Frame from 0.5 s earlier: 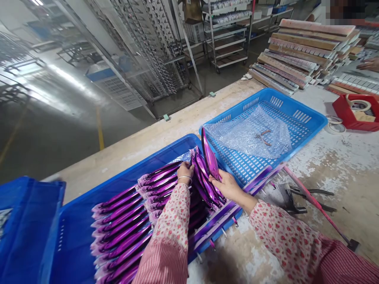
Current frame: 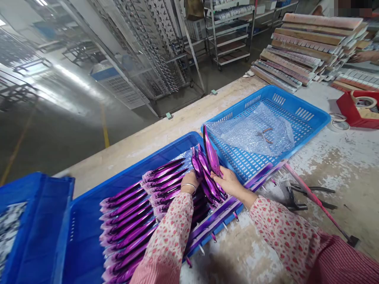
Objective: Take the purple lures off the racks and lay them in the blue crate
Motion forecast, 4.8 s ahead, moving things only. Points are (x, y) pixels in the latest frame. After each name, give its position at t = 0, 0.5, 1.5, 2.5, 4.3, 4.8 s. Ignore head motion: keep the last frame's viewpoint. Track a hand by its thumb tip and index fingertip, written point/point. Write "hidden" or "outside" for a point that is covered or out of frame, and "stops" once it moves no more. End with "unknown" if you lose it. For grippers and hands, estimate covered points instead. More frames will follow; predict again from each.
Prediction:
purple fishing lure: (201, 175) (202, 181) (199, 184) (199, 184) hidden hidden
purple fishing lure: hidden (206, 158) (204, 167) (206, 170) hidden hidden
left hand: (200, 179)/(196, 174) (197, 178)/(193, 173) (188, 175)/(195, 172) (191, 173)/(187, 167) unknown

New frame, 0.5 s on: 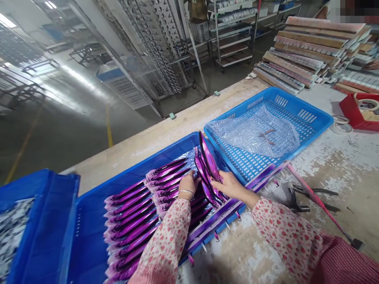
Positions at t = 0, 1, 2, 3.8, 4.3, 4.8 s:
purple fishing lure: (209, 158) (207, 167) (209, 170) hidden hidden hidden
left hand: (199, 178)/(196, 173) (191, 175)/(198, 172) (193, 173)/(189, 167) unknown

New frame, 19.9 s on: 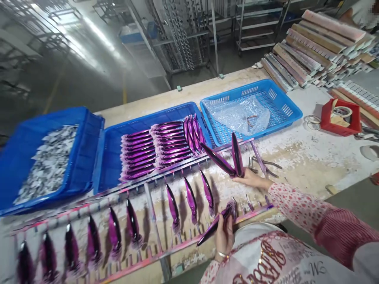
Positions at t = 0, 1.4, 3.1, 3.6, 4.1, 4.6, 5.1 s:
purple fishing lure: (237, 155) (197, 128) (232, 183) (244, 175) (234, 181) (303, 138) (302, 148)
purple fishing lure: (218, 160) (186, 131) (215, 181) (229, 175) (217, 177) (298, 127) (298, 139)
purple fishing lure: (215, 226) (186, 147) (204, 202) (218, 191) (204, 201) (290, 123) (289, 135)
purple fishing lure: (207, 191) (207, 184) hidden hidden (181, 216) (271, 120) (275, 134)
left hand: (222, 213)/(222, 212) (214, 190)/(211, 189) unknown
right hand: (232, 179)/(230, 176) (201, 149)/(203, 145) (228, 220)/(228, 212) (239, 208)/(235, 203) (233, 216)/(229, 212) (281, 145)/(273, 145) (283, 153)/(280, 154)

